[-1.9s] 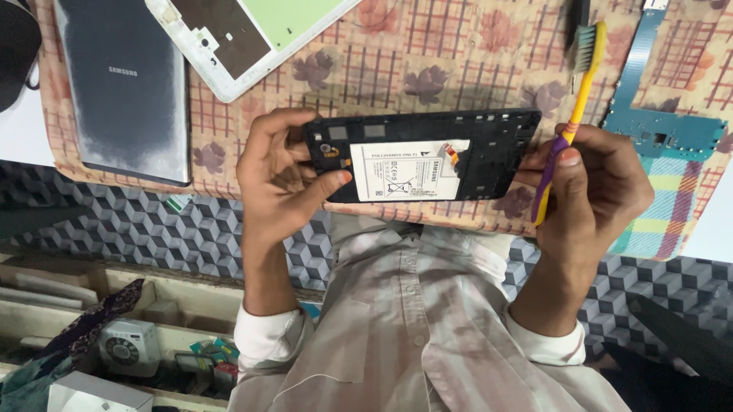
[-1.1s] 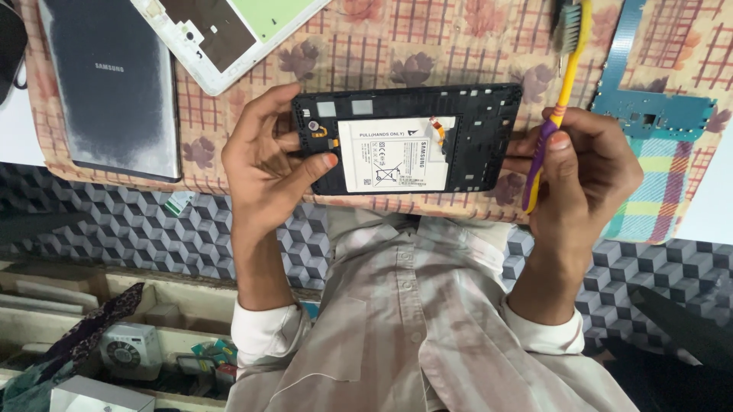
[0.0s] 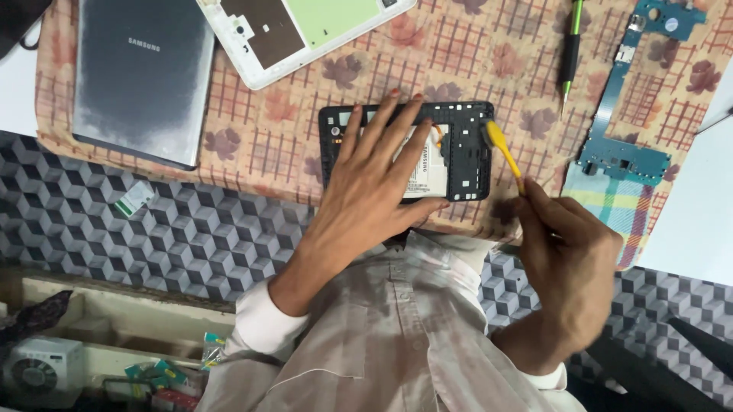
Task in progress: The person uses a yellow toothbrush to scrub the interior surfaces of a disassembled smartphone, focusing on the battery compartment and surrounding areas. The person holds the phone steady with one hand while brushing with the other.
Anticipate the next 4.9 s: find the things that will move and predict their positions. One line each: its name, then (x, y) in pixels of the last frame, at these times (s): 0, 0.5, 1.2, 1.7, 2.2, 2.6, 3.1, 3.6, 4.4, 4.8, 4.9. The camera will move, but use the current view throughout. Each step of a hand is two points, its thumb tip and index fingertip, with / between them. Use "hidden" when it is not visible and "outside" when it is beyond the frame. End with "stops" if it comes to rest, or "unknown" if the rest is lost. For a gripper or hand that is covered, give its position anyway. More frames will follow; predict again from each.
yellow and purple toothbrush: (523, 188) (516, 172) (504, 150) (543, 141) (525, 144) (537, 152) (518, 133) (523, 120) (528, 128) stops
right hand: (519, 202)/(527, 179) (510, 181)/(516, 159) (522, 167)/(522, 142) (538, 148)/(532, 130) (535, 157)/(530, 141) (538, 156)/(534, 134) (533, 152)/(521, 132) (542, 132)/(532, 115) (549, 138)/(539, 122) (545, 147)/(537, 127) (542, 151)/(533, 134)

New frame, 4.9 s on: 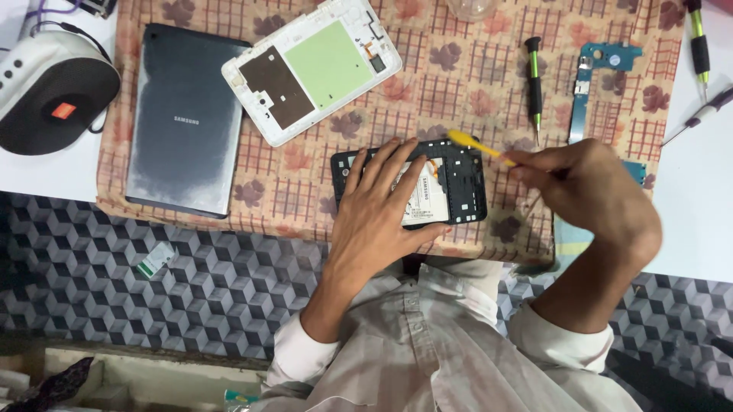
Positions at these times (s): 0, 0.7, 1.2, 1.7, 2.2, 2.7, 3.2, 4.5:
yellow and purple toothbrush: (508, 162) (506, 186) (518, 203) (520, 208) (517, 195) (503, 177) (500, 174) (582, 177)
left hand: (440, 229)/(419, 156) (439, 232)/(419, 158) (442, 240)/(422, 167) (441, 243)/(422, 170) (436, 234)/(417, 161) (436, 228)/(416, 155) (438, 225)/(420, 153) (447, 230)/(430, 147)
right hand: (521, 178)/(511, 166) (511, 195)/(510, 176) (519, 211)/(519, 191) (516, 216)/(518, 194) (522, 207)/(522, 185) (509, 194)/(510, 174) (501, 189)/(508, 170) (587, 190)/(570, 178)

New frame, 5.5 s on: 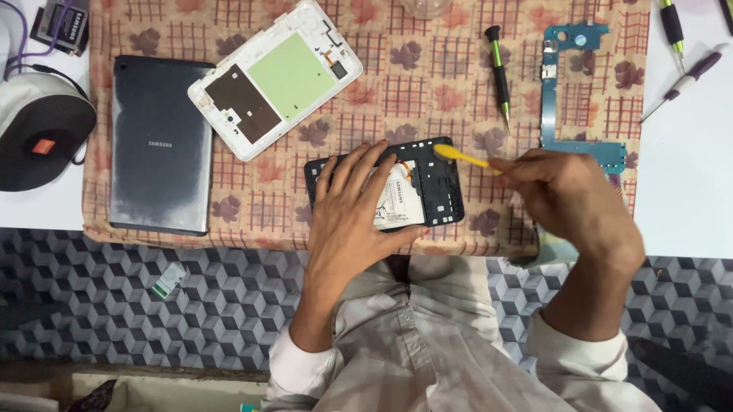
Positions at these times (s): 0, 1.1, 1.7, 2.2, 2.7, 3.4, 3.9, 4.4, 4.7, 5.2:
yellow and purple toothbrush: (499, 172) (491, 192) (486, 208) (470, 215) (467, 213) (515, 157) (514, 161) (513, 163) (513, 164) (554, 93)
left hand: (418, 233)/(391, 156) (419, 229)/(394, 157) (420, 232)/(391, 158) (415, 229)/(386, 158) (416, 230)/(386, 155) (445, 182)/(424, 140) (450, 162)/(445, 136) (448, 162)/(447, 140) (449, 163)/(450, 141) (442, 161)/(445, 142)
right hand: (513, 175)/(502, 172) (493, 209)/(488, 186) (491, 233)/(488, 207) (473, 236)/(469, 213) (471, 231)/(472, 206) (519, 166)/(517, 154) (511, 167)/(507, 160) (511, 170)/(507, 163) (510, 168)/(506, 162) (507, 102)/(523, 119)

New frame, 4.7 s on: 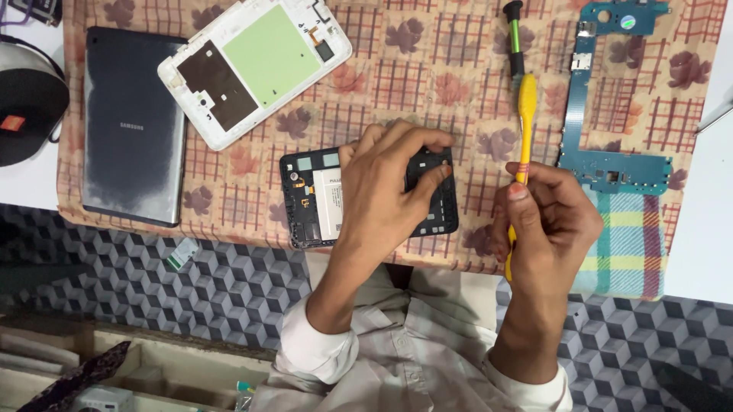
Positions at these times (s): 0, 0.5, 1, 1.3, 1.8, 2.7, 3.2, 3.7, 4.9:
black phone chassis with white battery: (370, 192) (364, 192) (356, 190) (354, 187) (360, 184) stops
yellow and purple toothbrush: (522, 175) (584, 90) (630, 108) (565, 223) (526, 207) (501, 207) (494, 208) (509, 200) (555, 218)
green and black precision screwdriver: (517, 61) (517, 61) (518, 138) (503, 216) (488, 212) (480, 215) (477, 216) (486, 216) (513, 223)
left hand: (445, 168)/(447, 143) (437, 165)/(440, 144) (416, 163)/(426, 145) (422, 162)/(426, 142) (433, 161)/(433, 140) (436, 158)/(438, 134) (435, 157)/(438, 135) (436, 158)/(438, 134) (426, 150)/(438, 132)
right hand: (517, 181)/(515, 172) (522, 99)/(540, 121) (510, 138)/(527, 140) (499, 205)/(502, 204) (488, 199)/(489, 202) (487, 204)/(491, 214) (483, 203)/(491, 217) (490, 201)/(490, 207) (509, 194)/(519, 204)

